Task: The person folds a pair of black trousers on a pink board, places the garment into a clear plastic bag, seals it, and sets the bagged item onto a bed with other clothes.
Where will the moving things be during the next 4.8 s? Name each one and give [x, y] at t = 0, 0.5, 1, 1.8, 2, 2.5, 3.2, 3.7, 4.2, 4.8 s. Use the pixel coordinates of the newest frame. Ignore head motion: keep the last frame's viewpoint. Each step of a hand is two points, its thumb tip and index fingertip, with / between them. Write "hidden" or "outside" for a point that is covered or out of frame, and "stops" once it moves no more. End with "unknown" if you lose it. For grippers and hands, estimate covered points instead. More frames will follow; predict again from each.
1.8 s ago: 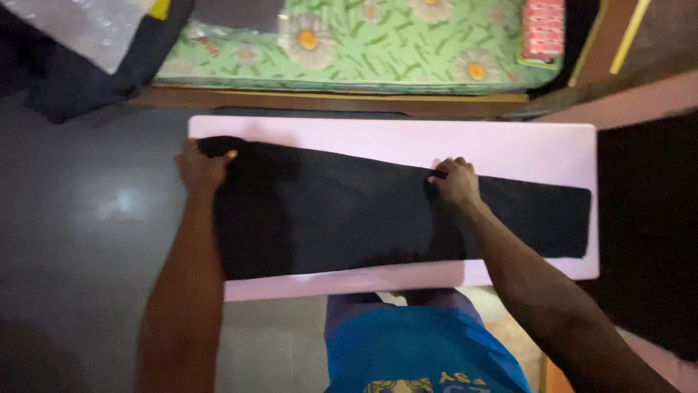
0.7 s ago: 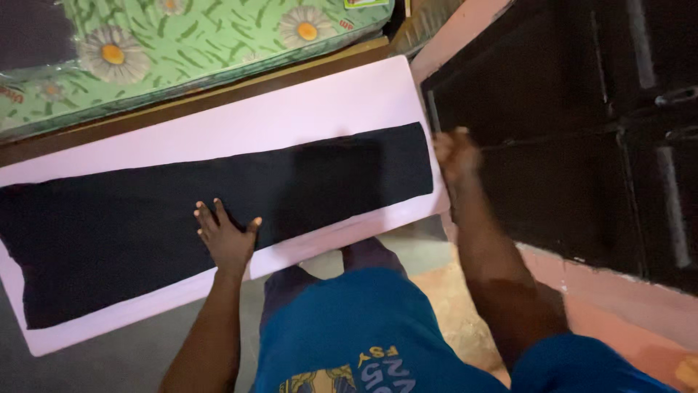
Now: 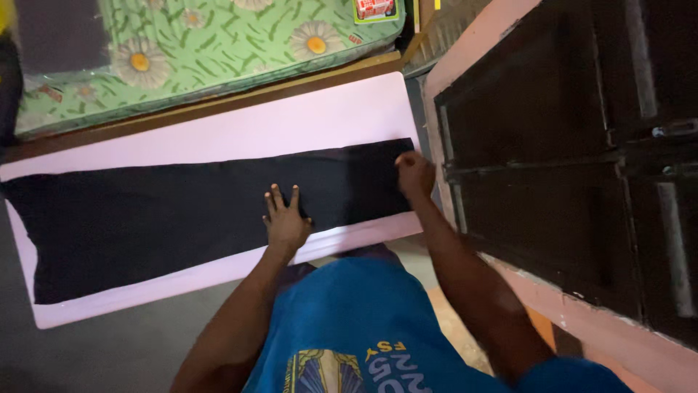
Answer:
black trousers: [218, 212] [223, 207] [230, 205] [171, 222] [167, 221] [160, 223] [163, 216] stops
left hand: [312, 220]/[294, 185] [311, 224]/[297, 186] [298, 225]/[283, 202] [248, 192]/[280, 198] [264, 213]/[252, 212] [236, 215]/[224, 206] [280, 214]/[250, 184] [289, 219]/[252, 186] [290, 221]/[254, 187] [326, 221]/[303, 193]
right hand: [402, 162]/[401, 163] [407, 139]/[409, 144] [397, 176]/[425, 169] [270, 234]/[272, 212] [284, 253]/[281, 241] [333, 210]/[327, 216] [285, 196]/[274, 197] [299, 151]/[287, 159] [296, 193]/[291, 199] [301, 168]/[303, 157]

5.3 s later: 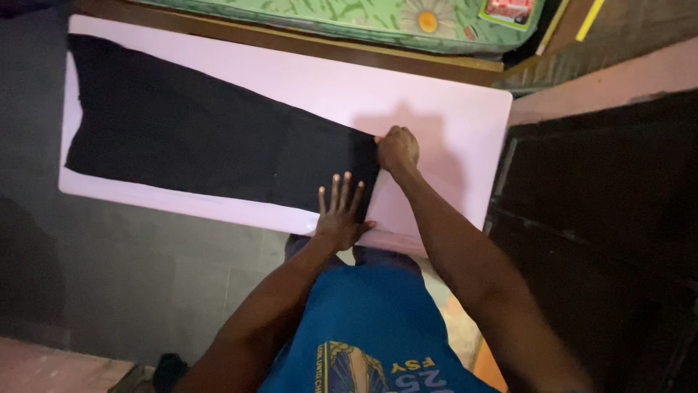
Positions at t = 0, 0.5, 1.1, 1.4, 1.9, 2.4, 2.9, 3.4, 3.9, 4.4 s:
black trousers: [218, 140] [199, 145] [143, 152] [121, 143] [146, 137] [165, 132] [171, 139] [160, 142] [162, 134] [154, 136]
left hand: [376, 224]/[359, 183] [363, 210]/[331, 176] [277, 203]/[273, 197] [239, 199]/[229, 193] [175, 172]/[181, 180] [226, 187]/[223, 187] [262, 195]/[259, 193] [241, 201]/[226, 204] [265, 180]/[215, 160] [248, 171]/[189, 155]
right hand: [376, 136]/[388, 141] [358, 144]/[349, 136] [270, 126]/[268, 120] [203, 112]/[213, 106] [177, 103]/[183, 97] [252, 102]/[260, 99] [272, 122]/[274, 115] [259, 131]/[262, 133] [239, 168]/[217, 145] [201, 140]/[186, 116]

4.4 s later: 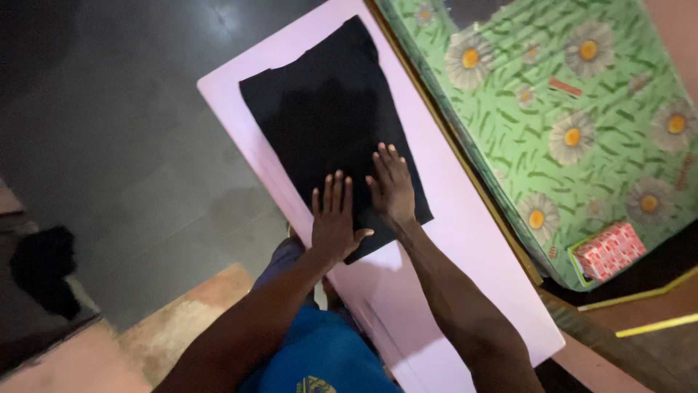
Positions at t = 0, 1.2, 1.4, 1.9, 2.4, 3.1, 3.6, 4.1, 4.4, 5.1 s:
black trousers: [338, 140] [331, 129] [331, 128] [333, 119] [334, 124] [331, 126] [333, 125] [332, 130] [332, 129] [338, 127]
left hand: [375, 233]/[348, 180] [308, 147]/[309, 119] [310, 135]/[305, 99] [300, 104]/[292, 64] [262, 66]/[270, 64] [277, 71]/[267, 59] [275, 74]/[267, 59] [266, 69]/[270, 72] [277, 68]/[274, 68] [278, 71]/[270, 60]
right hand: [367, 178]/[377, 153] [310, 144]/[326, 124] stops

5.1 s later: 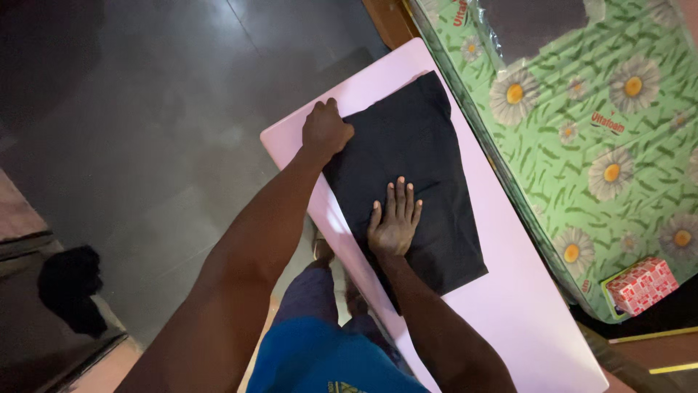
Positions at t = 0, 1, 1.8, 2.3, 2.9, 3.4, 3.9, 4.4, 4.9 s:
black trousers: [404, 188] [409, 189] [419, 211] [423, 204] [387, 168] [390, 178] [377, 201] [399, 223] [401, 216]
left hand: [341, 127]/[331, 113] [352, 148]/[357, 143] [414, 249]/[416, 228] [387, 228]/[398, 229] [353, 216]/[355, 203] [357, 214]/[355, 212] [331, 197]/[321, 187] [350, 177]/[340, 170] [393, 215]/[408, 189]
right hand: [378, 203]/[392, 185] [452, 246]/[467, 244] [445, 298]/[439, 295] [461, 260]/[457, 259] [374, 165]/[372, 170] [405, 227]/[397, 226] [407, 261]/[400, 262] [436, 285]/[424, 293] [392, 222]/[411, 209]

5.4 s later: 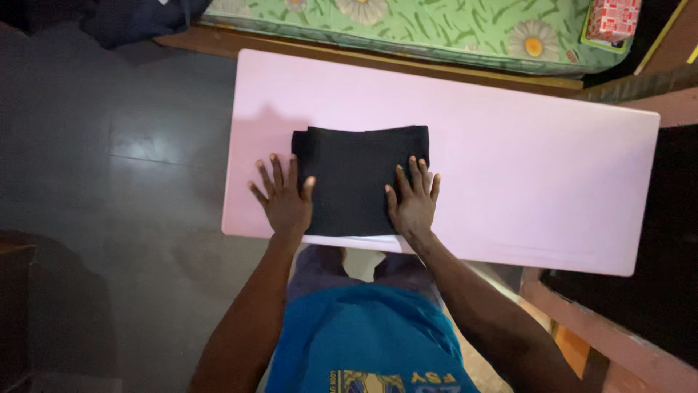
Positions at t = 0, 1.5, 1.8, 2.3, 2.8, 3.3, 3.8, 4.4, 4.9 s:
black trousers: [360, 181] [365, 180] [365, 181] [363, 187] [365, 191] [365, 160] [390, 188] [417, 237] [401, 223]
left hand: [315, 180]/[291, 154] [352, 192]/[344, 162] [353, 200]/[338, 167] [330, 195]/[319, 168] [359, 250]/[353, 200] [345, 189]/[344, 190] [346, 199]/[376, 180] [312, 229]/[366, 195] [339, 206]/[333, 203]
right hand: [387, 188]/[401, 166] [351, 192]/[355, 166] [356, 200]/[359, 175] [409, 201]/[432, 180] [403, 200]/[399, 200] [444, 165]/[421, 163] [495, 173]/[464, 170] [528, 181]/[462, 193] [454, 213]/[478, 160]

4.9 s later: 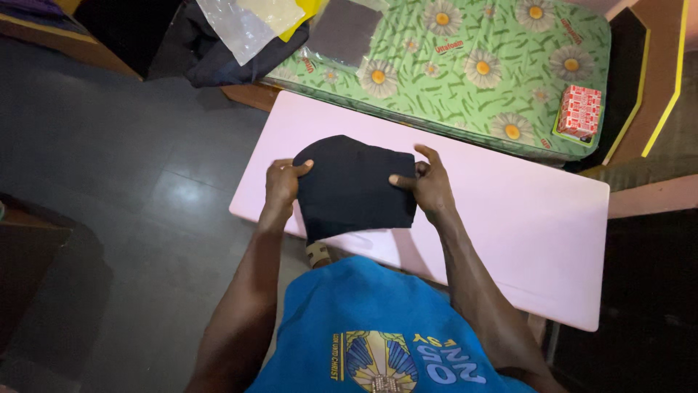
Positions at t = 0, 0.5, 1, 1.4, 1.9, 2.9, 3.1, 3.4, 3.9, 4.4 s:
black trousers: [356, 188] [363, 181] [367, 176] [375, 189] [340, 186] [167, 281] [82, 297] outside outside outside
left hand: [312, 162]/[311, 169] [316, 199]/[318, 150] [322, 171]/[316, 150] [307, 158]/[323, 155] [338, 189]/[323, 170] [169, 293]/[159, 251] [64, 296]/[78, 276] outside outside outside
right hand: [393, 182]/[414, 149] [406, 189]/[408, 146] [417, 151]/[417, 145] [421, 145]/[415, 156] [410, 177]/[406, 171] [148, 268]/[119, 237] [38, 248]/[41, 207] outside/[11, 263] outside outside

